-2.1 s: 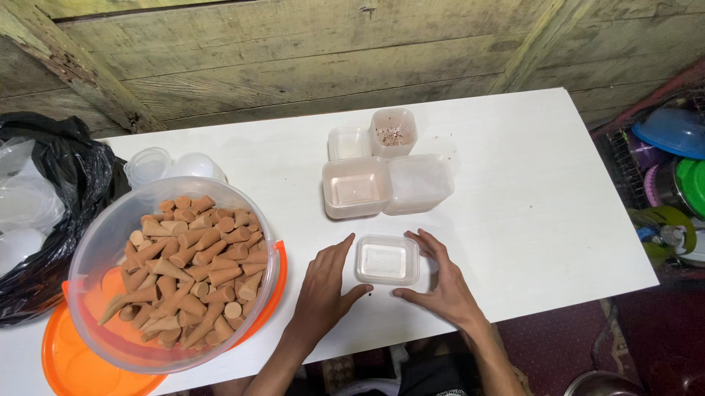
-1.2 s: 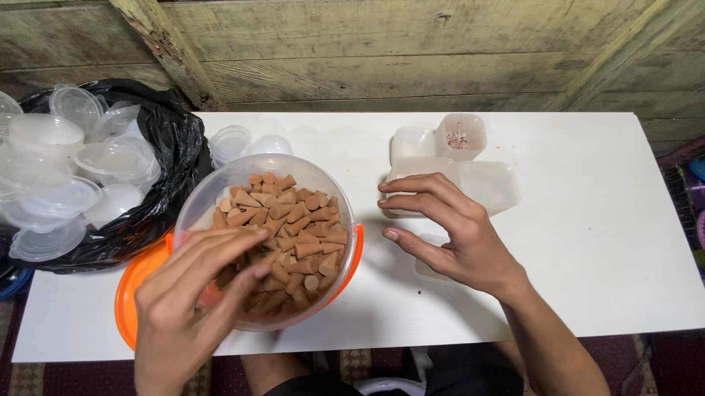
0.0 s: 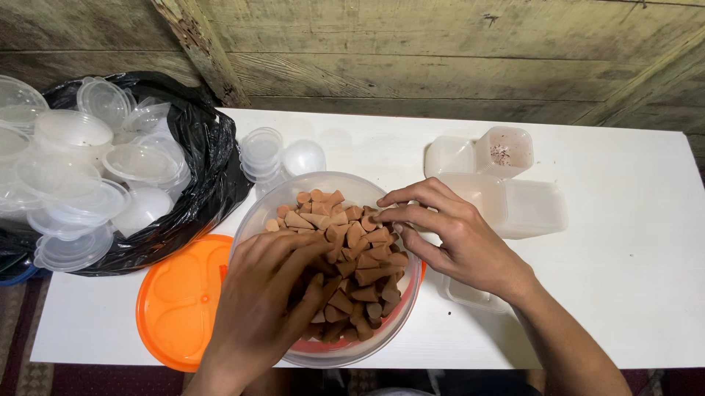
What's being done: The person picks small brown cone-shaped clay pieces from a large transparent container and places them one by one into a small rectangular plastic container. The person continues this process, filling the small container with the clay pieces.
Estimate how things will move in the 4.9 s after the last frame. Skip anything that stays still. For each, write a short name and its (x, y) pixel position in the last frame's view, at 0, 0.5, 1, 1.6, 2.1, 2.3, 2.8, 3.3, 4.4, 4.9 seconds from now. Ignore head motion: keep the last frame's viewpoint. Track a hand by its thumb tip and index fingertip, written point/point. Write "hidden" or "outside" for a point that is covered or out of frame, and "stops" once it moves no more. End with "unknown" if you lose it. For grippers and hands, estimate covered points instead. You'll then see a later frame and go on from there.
small brown clay cone: hidden hidden (312, 257) (315, 230) (320, 243) (305, 256) (348, 272) (537, 359) (462, 270) (461, 269)
small brown clay cone: hidden hidden hidden hidden (367, 240) (353, 235) (403, 243) (543, 306) hidden hidden
left hand: (321, 280)/(330, 249) (309, 287)/(322, 261) (308, 266)/(315, 245) (315, 231)/(320, 213) (306, 235)/(316, 222) (301, 243)/(305, 209) (339, 254)/(329, 248) (529, 369)/(495, 348) (466, 271)/(465, 260) (486, 309)/(459, 243)
right hand: (404, 224)/(377, 219) (384, 266)/(377, 259) (384, 296)/(402, 276) (401, 287)/(411, 262) (380, 245)/(383, 220) (368, 253)/(358, 193) (389, 250)/(394, 224) (520, 302)/(512, 286) (477, 273)/(472, 270) (472, 276)/(469, 267)

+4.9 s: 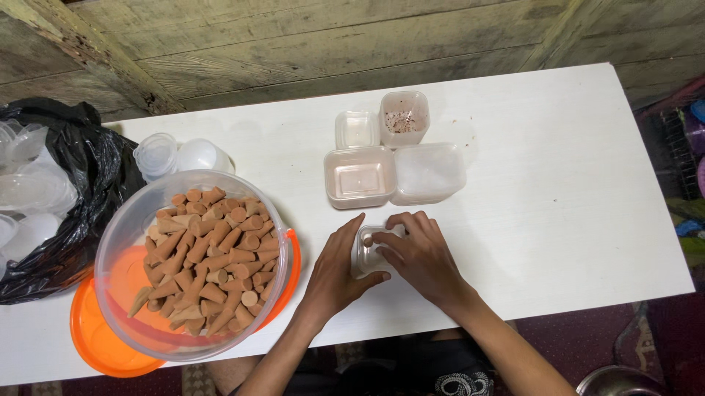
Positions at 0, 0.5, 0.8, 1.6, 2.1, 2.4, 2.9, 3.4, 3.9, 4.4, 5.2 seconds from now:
left hand: (391, 278)/(363, 217) (390, 277)/(369, 223) (379, 266)/(361, 222) (367, 242)/(373, 227) (366, 247)/(372, 226) (377, 272)/(367, 235) outside (156, 316)/(141, 310) (171, 313)/(199, 262) (166, 314)/(167, 321) (175, 319)/(170, 325)
right hand: (382, 247)/(376, 240) (375, 241)/(376, 238) (387, 244)/(391, 236) (385, 247)/(392, 243) (383, 247)/(390, 242) (390, 250)/(397, 242) (345, 262)/(342, 238) (232, 302)/(239, 275) (248, 306)/(258, 276) (262, 284)/(250, 280) (242, 293)/(228, 271)

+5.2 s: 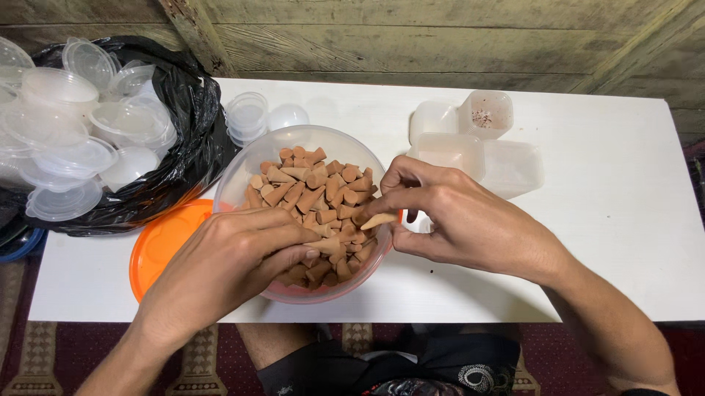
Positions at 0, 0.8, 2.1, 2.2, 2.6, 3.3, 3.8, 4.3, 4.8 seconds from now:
small brown clay cone: (324, 245) (404, 237) (467, 232) (464, 231) (463, 229) stops
small brown clay cone: (379, 220) (465, 210) (485, 233) (481, 231) (477, 230) (471, 229) hidden hidden hidden
left hand: (311, 255)/(299, 261) (385, 246)/(387, 239) (458, 232)/(462, 232) (455, 230)/(460, 230) (450, 233)/(453, 233) (449, 230)/(458, 227) (449, 230)/(459, 227) (469, 257)/(458, 198) (460, 260)/(452, 211)
right hand: (382, 239)/(363, 218) (478, 208)/(474, 199) (496, 234)/(490, 233) (491, 235)/(487, 232) (480, 234)/(477, 231) (477, 231)/(476, 226) (477, 231)/(476, 226) (471, 234)/(472, 228) (466, 228)/(469, 224)

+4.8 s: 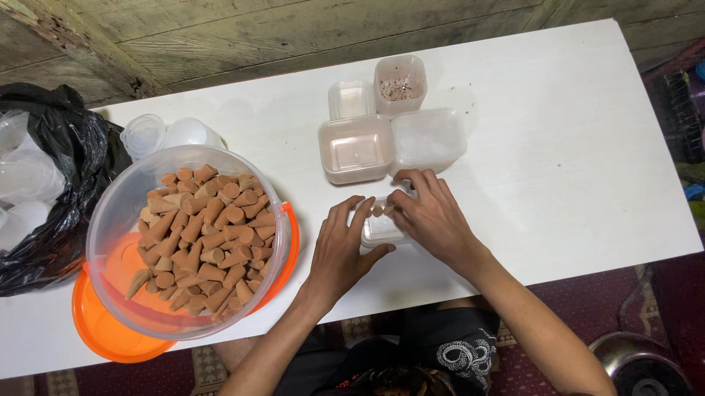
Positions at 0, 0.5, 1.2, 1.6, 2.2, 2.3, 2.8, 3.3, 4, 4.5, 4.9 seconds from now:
small brown clay cone: hidden hidden hidden hidden hidden hidden hidden hidden (111, 213) (123, 218) (120, 234)
left hand: (390, 249)/(373, 199) (389, 249)/(368, 192) (389, 249)/(367, 196) (390, 251)/(365, 194) (318, 373)/(308, 345) (257, 334)/(223, 326) (116, 221)/(126, 204) (172, 216)/(180, 191) (114, 219)/(100, 212) (107, 223)/(118, 204) (123, 235)/(88, 238)
right hand: (396, 212)/(398, 208) (408, 210)/(410, 199) (404, 209)/(409, 206) (405, 212)/(409, 206) (376, 211)/(376, 201) (354, 222)/(354, 213) (241, 212)/(228, 196) (213, 180)/(217, 177) (198, 189)/(203, 185) (191, 194)/(186, 180) (194, 196)/(185, 169)

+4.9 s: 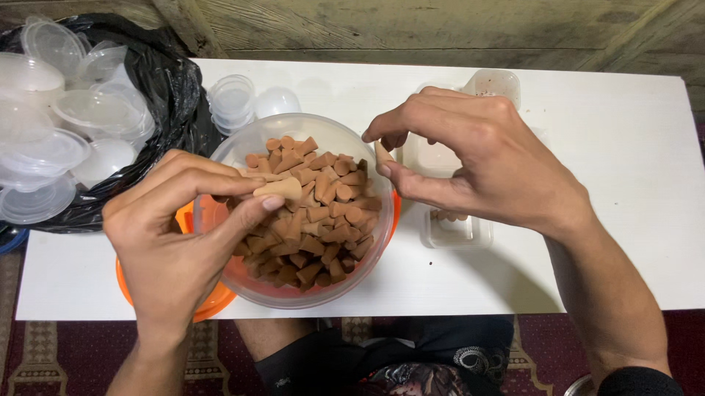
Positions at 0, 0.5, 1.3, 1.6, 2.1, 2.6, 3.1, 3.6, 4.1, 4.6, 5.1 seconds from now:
small brown clay cone: (281, 190) (473, 252) hidden hidden hidden (434, 225) stops
small brown clay cone: (383, 158) (483, 182) (505, 214) hidden hidden hidden hidden hidden (443, 225) stops
left hand: (283, 191)/(255, 187) (481, 261)/(482, 250) (451, 228)/(451, 228) (441, 223)/(444, 225) (446, 235)/(445, 214) (459, 251)/(438, 199) (456, 253)/(436, 201) (453, 253)/(435, 201) (454, 253)/(435, 200) (454, 253)/(434, 200) (456, 287)/(445, 236)
right hand: (377, 165)/(370, 137) (508, 190)/(513, 176) (527, 221)/(519, 211) (479, 228)/(478, 226) (457, 230)/(455, 228) (451, 229)/(453, 228) (438, 232)/(442, 228) (434, 227)/(442, 226) (453, 227)/(453, 223) (453, 227)/(454, 223) (476, 220)/(475, 209)

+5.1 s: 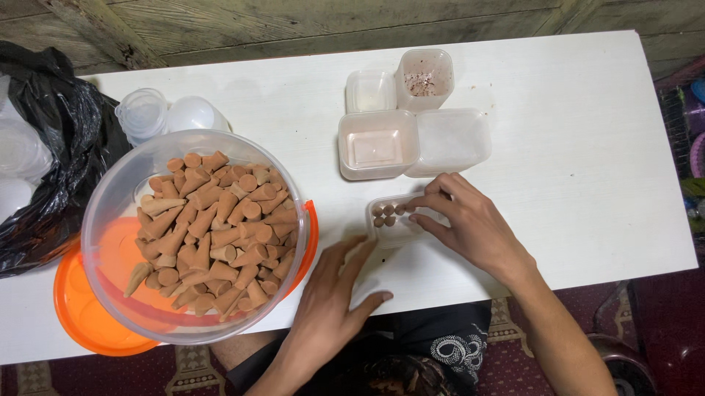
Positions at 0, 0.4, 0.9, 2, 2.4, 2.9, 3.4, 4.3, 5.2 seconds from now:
small brown clay cone: hidden hidden hidden (155, 214) (112, 217) (209, 268) (389, 261) hidden (406, 221)
small brown clay cone: hidden hidden hidden (211, 194) (210, 203) (279, 230) (421, 220) (418, 218) (412, 221)
left hand: (389, 292)/(375, 240) (298, 395)/(297, 350) (144, 212)/(142, 193) (151, 217)/(155, 200) (111, 214)/(112, 207) (187, 266)/(178, 259) (370, 272)/(390, 258) (389, 232)/(400, 226) (407, 246)/(397, 201)
right hand: (411, 216)/(408, 205) (381, 207)/(376, 194) (246, 207)/(224, 193) (222, 195)/(204, 178) (202, 219)/(210, 196) (298, 228)/(289, 208) (441, 232)/(433, 215) (424, 222)/(420, 221) (413, 226)/(413, 216)

